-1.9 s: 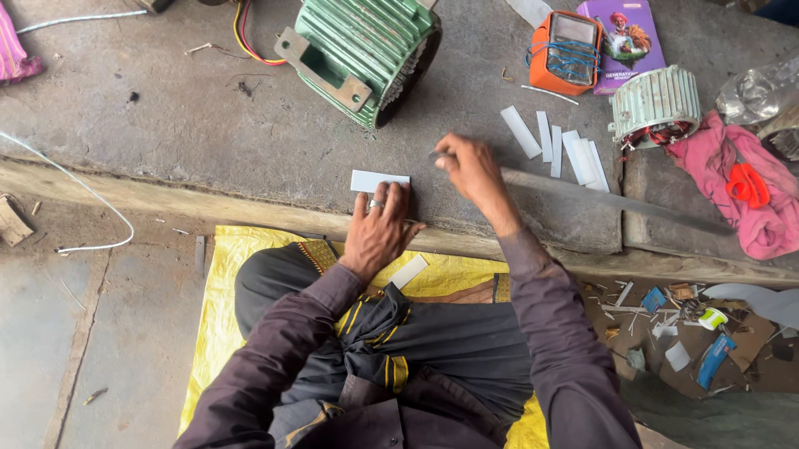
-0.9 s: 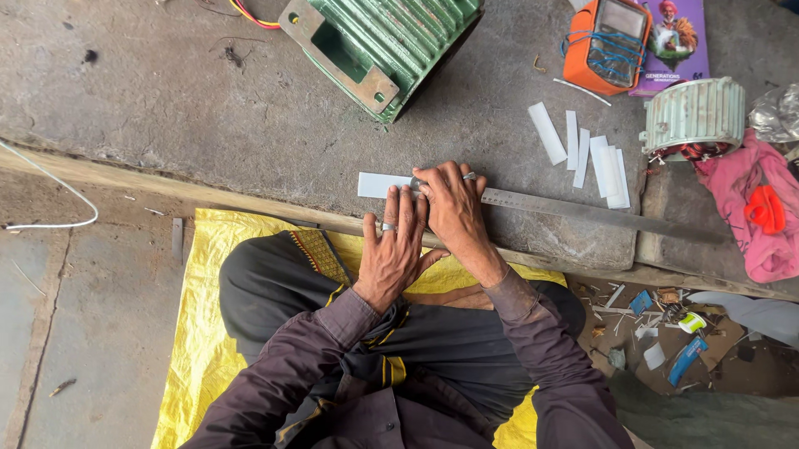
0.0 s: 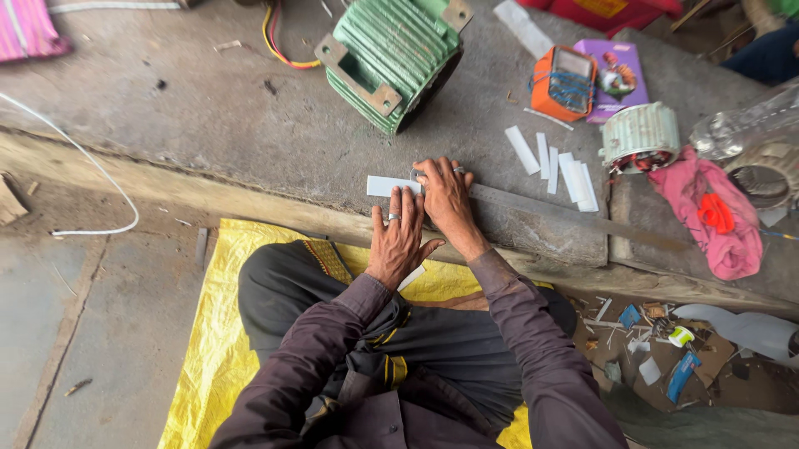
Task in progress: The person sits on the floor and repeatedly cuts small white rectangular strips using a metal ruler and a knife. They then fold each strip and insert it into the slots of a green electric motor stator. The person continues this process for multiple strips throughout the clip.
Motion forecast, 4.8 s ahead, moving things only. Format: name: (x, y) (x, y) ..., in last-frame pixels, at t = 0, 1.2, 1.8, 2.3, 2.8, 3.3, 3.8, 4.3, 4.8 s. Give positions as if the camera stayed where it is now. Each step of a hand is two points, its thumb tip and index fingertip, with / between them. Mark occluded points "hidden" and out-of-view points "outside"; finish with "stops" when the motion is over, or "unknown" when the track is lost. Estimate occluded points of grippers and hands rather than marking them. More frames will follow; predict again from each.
long steel ruler: (552, 212) (550, 203) (548, 203) (551, 201) (562, 196) stops
white insulation strip: (395, 186) (393, 185) (393, 191) (393, 188) (404, 200) (427, 261) (432, 263) (429, 155) (424, 127)
left hand: (442, 243)/(417, 195) (428, 232)/(407, 183) (429, 236)/(406, 189) (428, 233)/(405, 185) (389, 215)/(368, 184) (410, 274)/(421, 234) (418, 263)/(425, 247) (385, 167)/(387, 146) (355, 149)/(349, 138)
right hand: (421, 177)/(417, 167) (419, 179)/(416, 168) (424, 196)/(415, 182) (431, 189)/(426, 176) (434, 204)/(437, 198) (446, 279)/(451, 246) (417, 277)/(440, 245) (432, 164)/(435, 157) (426, 106)/(429, 100)

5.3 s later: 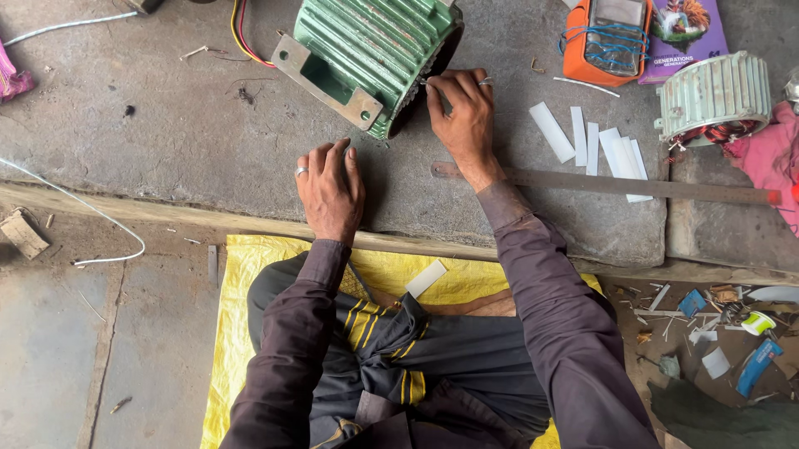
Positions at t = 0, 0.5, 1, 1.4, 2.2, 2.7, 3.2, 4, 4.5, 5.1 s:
white insulation strip: (423, 81) hidden hidden hidden (440, 98) (434, 94) (436, 90) (428, 84) hidden hidden
right hand: (430, 87)/(433, 81) (427, 85)/(430, 82) (421, 92)/(426, 85) (422, 88)/(427, 82) (434, 111)/(455, 74) (430, 103)/(442, 80) (438, 103)/(447, 89) (434, 95)/(438, 75) (439, 109)/(451, 82) (439, 112)/(451, 78)

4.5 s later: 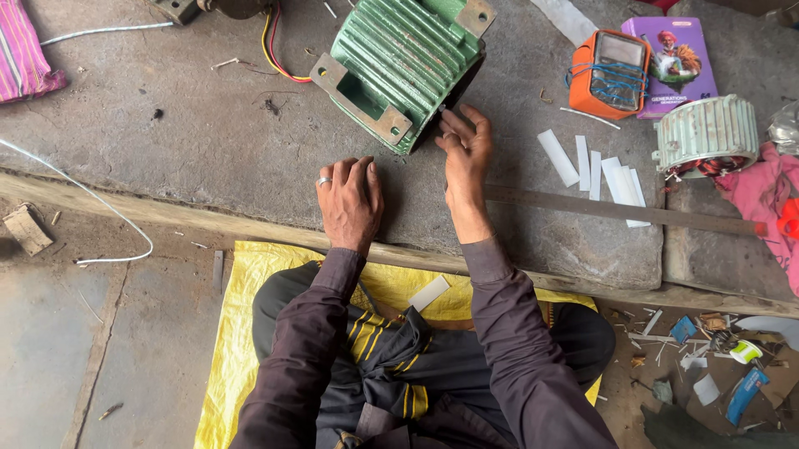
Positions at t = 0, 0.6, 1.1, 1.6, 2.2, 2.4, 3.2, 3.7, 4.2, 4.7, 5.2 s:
left hand: (373, 167)/(368, 158) (375, 167)/(370, 159) (317, 130)/(319, 120) (292, 16)/(327, 28) (293, 28)/(319, 37) (297, 28)/(320, 35) (293, 268)/(335, 273) (393, 412)/(415, 421) outside outside outside
right hand: (452, 132)/(464, 107) (452, 134)/(464, 104) (446, 140)/(462, 108) (433, 152)/(448, 118) (432, 154)/(446, 119) (431, 154)/(445, 120) (550, 375)/(534, 357) (561, 403)/(557, 389) (557, 388)/(553, 370) (506, 361)/(489, 335) (430, 307)/(417, 291)

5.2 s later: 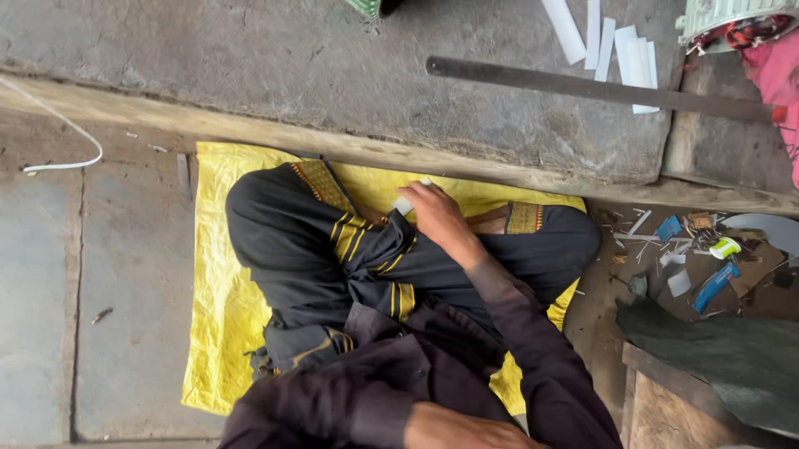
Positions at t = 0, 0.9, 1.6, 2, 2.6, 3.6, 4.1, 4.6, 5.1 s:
long steel ruler: (605, 91) (605, 91) (605, 91) (605, 91) (605, 91) (608, 91) (614, 97) (606, 102) (604, 109)
white insulation strip: (409, 198) (436, 194) (450, 213) (458, 191) (417, 141) (401, 112) (394, 99) stops
left hand: outside (384, 377)/(390, 357) (446, 192)/(449, 172) (437, 198)/(449, 180) (438, 110)/(433, 128) (427, 89)/(407, 67) (459, 155)/(423, 94) (464, 171)/(425, 108) (461, 171)/(425, 110)
right hand: (415, 208)/(402, 192) (433, 210)/(440, 180) (462, 209)/(451, 178) (462, 188)/(469, 183) (442, 129)/(444, 129) (433, 67)/(440, 48) (440, 84)/(438, 72) (430, 94)/(429, 84) (430, 83)/(432, 70)

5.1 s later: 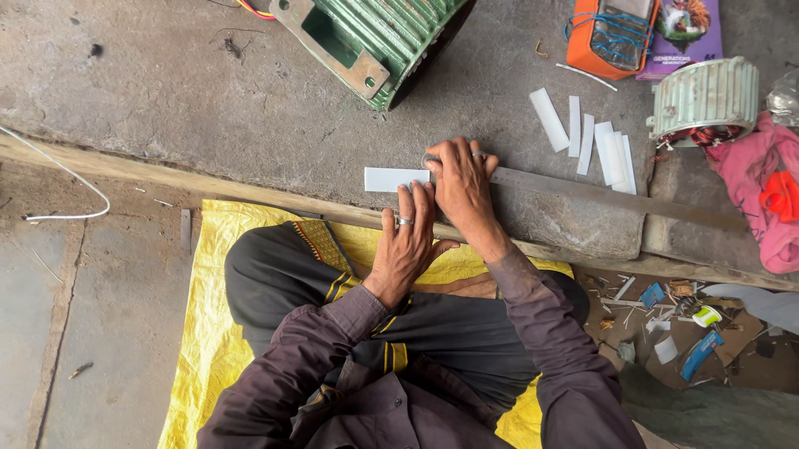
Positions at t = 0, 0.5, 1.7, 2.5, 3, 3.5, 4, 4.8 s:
white insulation strip: (397, 180) (399, 173) (399, 170) (399, 173) (399, 173) (401, 172) (404, 168) (424, 246)
left hand: (456, 242)/(423, 186) (455, 234)/(425, 180) (454, 231)/(426, 178) (442, 232)/(415, 176) (443, 232)/(417, 175) (445, 231)/(418, 173) (445, 228)/(414, 171) (423, 254)/(422, 232)
right hand: (429, 163)/(431, 152) (433, 155)/(446, 128) (433, 151)/(435, 145) (433, 169)/(434, 163) (431, 175)/(434, 167) (433, 184)/(438, 177) (431, 175)/(439, 162) (438, 242)/(445, 241)

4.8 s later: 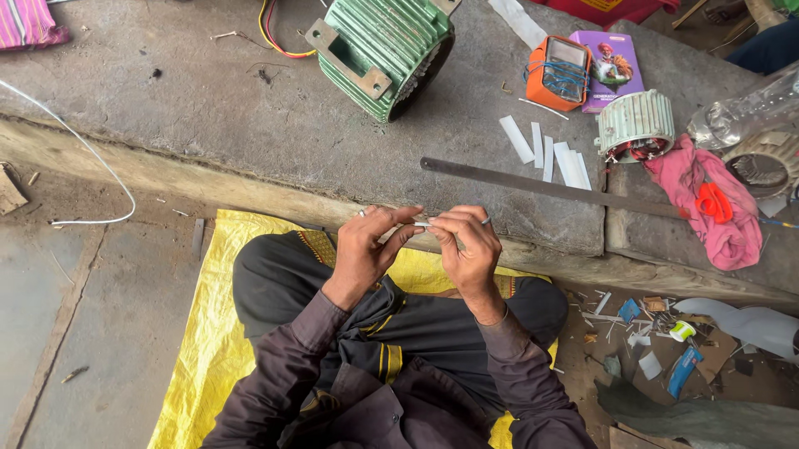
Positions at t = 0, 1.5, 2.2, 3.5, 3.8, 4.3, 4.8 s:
long steel ruler: (554, 190) (558, 191) (539, 188) (532, 181) (532, 180) (535, 185) (537, 193)
white insulation strip: (418, 224) (381, 174) stops
left hand: (417, 230)/(416, 210) (424, 219)/(401, 176) (435, 235)/(405, 183) (426, 232)/(398, 181) (426, 229)/(398, 179) stops
right hand: (430, 224)/(436, 222) (421, 175)/(429, 165) (407, 173)/(408, 168) (410, 173)/(411, 164) (412, 178)/(412, 170) stops

